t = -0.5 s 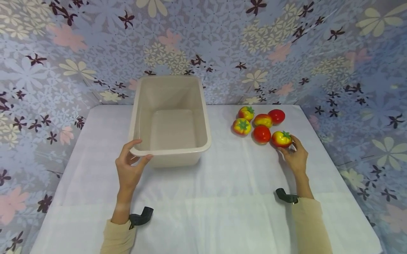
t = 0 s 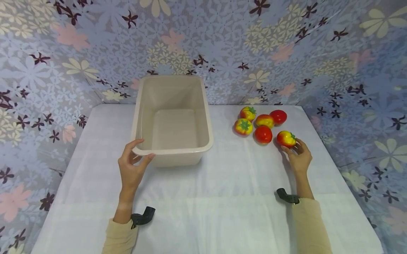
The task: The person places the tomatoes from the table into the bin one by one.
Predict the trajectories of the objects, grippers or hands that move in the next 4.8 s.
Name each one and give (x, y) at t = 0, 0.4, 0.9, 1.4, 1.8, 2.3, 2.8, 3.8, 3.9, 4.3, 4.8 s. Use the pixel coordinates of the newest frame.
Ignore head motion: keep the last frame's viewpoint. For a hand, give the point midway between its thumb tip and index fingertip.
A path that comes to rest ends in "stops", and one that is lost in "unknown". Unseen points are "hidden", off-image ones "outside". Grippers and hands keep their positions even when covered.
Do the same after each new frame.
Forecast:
red and yellow tomato: (286, 139) (288, 134) (260, 115) (224, 108) (200, 113) (188, 116) (183, 120) (173, 135) stops
right hand: (294, 141) (294, 137) (269, 118) (235, 111) (212, 114) (198, 117) (195, 120) (244, 116) (251, 116) (267, 125) (270, 134)

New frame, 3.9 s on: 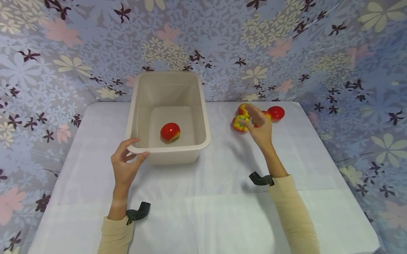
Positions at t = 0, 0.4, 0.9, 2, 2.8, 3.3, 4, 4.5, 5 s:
red tomato: (262, 131) (262, 131) (261, 132) (255, 123) (225, 107) (204, 103) (193, 108) (184, 142) (184, 142)
right hand: (249, 113) (265, 122) (268, 130) (262, 122) (235, 109) (215, 105) (204, 109) (220, 108) (239, 113)

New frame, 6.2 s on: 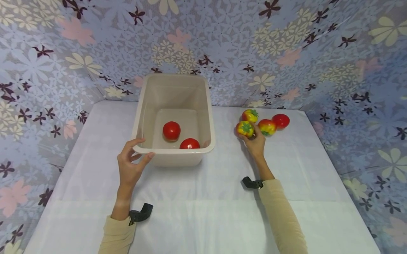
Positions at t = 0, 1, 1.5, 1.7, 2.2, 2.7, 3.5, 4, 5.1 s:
red and yellow tomato: (245, 129) (237, 124) (230, 117) (229, 113) (218, 108) (201, 112) (187, 120) stops
right hand: (250, 128) (242, 123) (237, 116) (235, 111) (222, 107) (207, 110) (217, 107) (236, 104) (250, 115)

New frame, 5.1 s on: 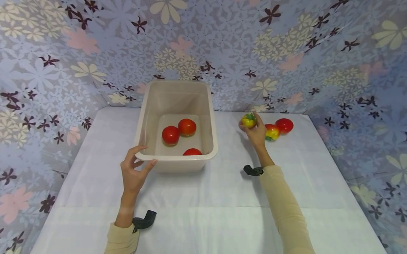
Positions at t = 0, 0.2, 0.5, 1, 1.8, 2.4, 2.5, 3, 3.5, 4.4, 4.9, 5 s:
red and yellow tomato: (249, 121) (250, 121) (251, 121) (250, 120) (233, 107) (219, 105) (215, 106) (202, 117) (190, 147) stops
right hand: (252, 119) (253, 120) (255, 121) (255, 119) (240, 107) (228, 106) (224, 107) (214, 115) (216, 115) (256, 115) (276, 121) (278, 123)

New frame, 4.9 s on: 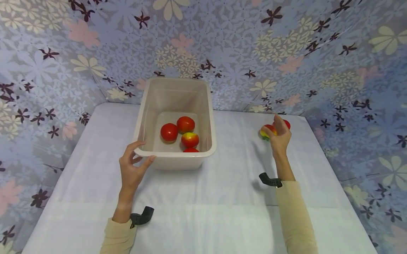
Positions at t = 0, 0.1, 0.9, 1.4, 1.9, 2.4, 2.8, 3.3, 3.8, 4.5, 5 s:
red and yellow tomato: (267, 132) (267, 132) (271, 132) (270, 131) (270, 132) (265, 126) (260, 118) (245, 109) (223, 107) (204, 110) (169, 150)
right hand: (274, 121) (276, 123) (277, 130) (276, 131) (278, 131) (272, 126) (268, 119) (254, 111) (235, 109) (216, 112) (221, 111)

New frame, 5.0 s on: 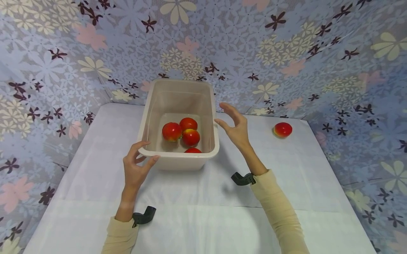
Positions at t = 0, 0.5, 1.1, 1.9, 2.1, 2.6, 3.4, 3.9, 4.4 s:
red and yellow tomato: (282, 130) (282, 130) (282, 130) (282, 130) (282, 130) (282, 130) (283, 130) (271, 116) (239, 104)
right hand: (224, 113) (241, 111) (265, 113) (282, 115) (285, 116) (292, 126) (290, 129) (275, 117) (247, 106)

